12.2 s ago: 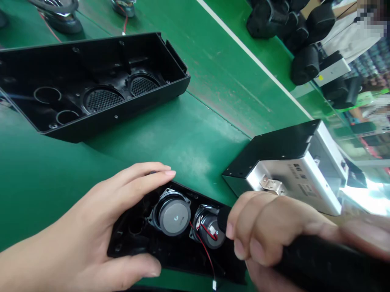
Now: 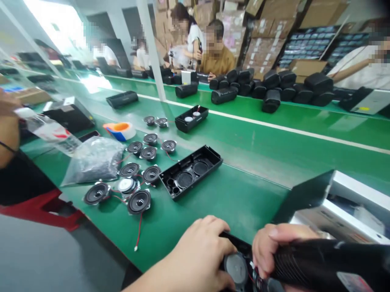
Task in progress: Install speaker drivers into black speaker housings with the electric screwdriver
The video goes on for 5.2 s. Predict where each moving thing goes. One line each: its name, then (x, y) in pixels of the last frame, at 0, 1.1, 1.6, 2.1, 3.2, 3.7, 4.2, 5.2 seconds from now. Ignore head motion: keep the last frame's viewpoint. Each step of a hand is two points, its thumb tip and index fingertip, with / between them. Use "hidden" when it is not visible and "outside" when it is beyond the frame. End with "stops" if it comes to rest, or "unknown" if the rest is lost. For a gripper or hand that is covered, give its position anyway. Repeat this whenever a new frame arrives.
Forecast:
black electric screwdriver: (326, 266) hidden hidden outside outside hidden hidden hidden
black speaker housing with two drivers: (243, 266) hidden outside (256, 282) (251, 285) outside (296, 286) (294, 290)

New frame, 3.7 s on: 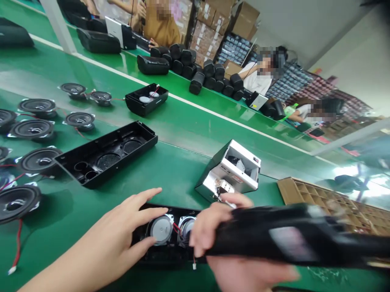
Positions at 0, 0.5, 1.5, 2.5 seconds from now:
black electric screwdriver: (280, 235) (306, 172) (263, 194) (186, 192)
black speaker housing with two drivers: (174, 235) (174, 239) (183, 238) (173, 241)
left hand: (147, 234)/(163, 211) (153, 257)/(154, 205) (155, 272)/(153, 196) (160, 290)/(160, 198)
right hand: (300, 264)/(233, 198) (350, 194)/(275, 161) (282, 166)/(261, 158) (212, 211)/(168, 179)

